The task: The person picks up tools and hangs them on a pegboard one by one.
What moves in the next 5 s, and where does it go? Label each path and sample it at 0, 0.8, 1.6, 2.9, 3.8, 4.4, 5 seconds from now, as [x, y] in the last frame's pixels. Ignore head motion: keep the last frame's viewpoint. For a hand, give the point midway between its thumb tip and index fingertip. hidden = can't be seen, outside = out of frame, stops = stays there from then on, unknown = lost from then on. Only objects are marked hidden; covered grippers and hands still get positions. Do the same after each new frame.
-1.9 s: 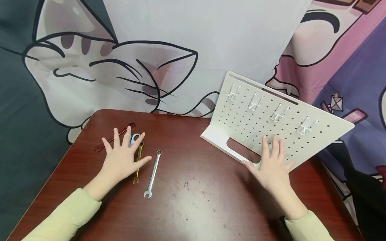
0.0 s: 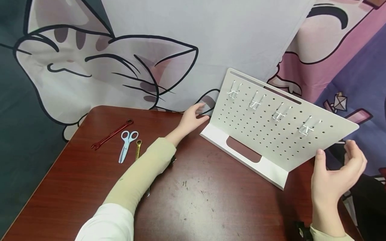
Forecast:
white pegboard stand: [267, 121] [267, 121] [267, 122] [235, 116] [205, 110] stops
left hand: [206, 110] [218, 104] [218, 104] [188, 104] [156, 106] stops
right hand: [339, 146] [311, 148] [310, 144] [281, 124] [251, 110] [260, 106] [263, 82]

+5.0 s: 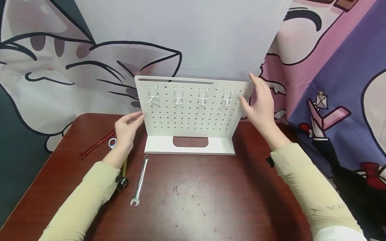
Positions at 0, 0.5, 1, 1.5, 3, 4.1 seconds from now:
left hand: [141, 114] [138, 117] [119, 127] [101, 136] [99, 142] [98, 142]
right hand: [246, 84] [237, 84] stops

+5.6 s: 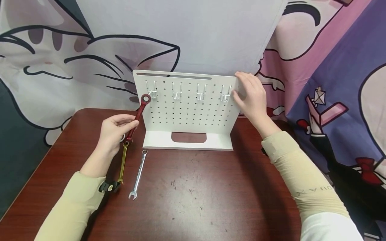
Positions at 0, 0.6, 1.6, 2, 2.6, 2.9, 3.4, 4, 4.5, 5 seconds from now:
red wrench: [137, 119] [144, 116] [151, 109] stops
left hand: [135, 120] [142, 116] [149, 111] [148, 114] [132, 129] [123, 136] [110, 150] [107, 152] [109, 153] [106, 152]

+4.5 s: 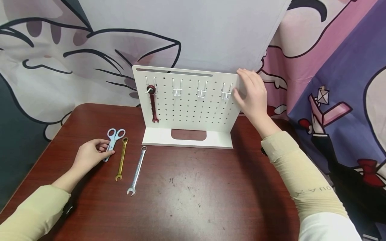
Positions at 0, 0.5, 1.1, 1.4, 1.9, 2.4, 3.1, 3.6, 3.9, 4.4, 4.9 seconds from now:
light blue scissors: [113, 142] [113, 141] [109, 140] [104, 137] [115, 130] [142, 129] [171, 115] [178, 108] [178, 106] [177, 103] [177, 102]
left hand: [109, 149] [105, 149] [104, 146] [100, 143] [111, 137] [138, 136] [164, 124] [171, 116] [172, 114] [173, 110] [167, 116]

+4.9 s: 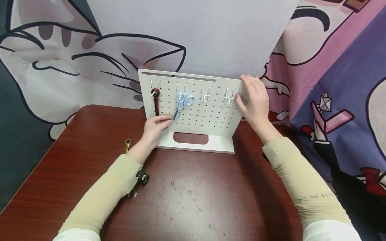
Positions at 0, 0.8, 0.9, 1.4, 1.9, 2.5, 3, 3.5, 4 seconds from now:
gold wrench: [127, 149] [127, 149] [127, 149] [127, 149] [127, 149] [127, 149] [124, 160] stops
left hand: [170, 119] [149, 137] [146, 140] [129, 151] [123, 156] [125, 157] [124, 157] [121, 156] [120, 157]

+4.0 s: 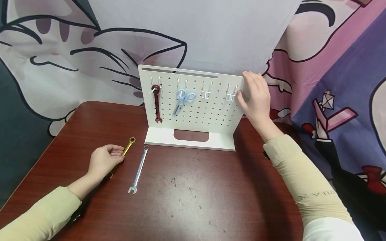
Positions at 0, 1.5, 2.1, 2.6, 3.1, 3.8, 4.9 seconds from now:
gold wrench: [122, 157] [128, 146] [156, 134] [174, 131] [190, 122] [199, 116] [202, 111]
left hand: [120, 154] [128, 142] [153, 132] [172, 129] [190, 120] [199, 113] [203, 109]

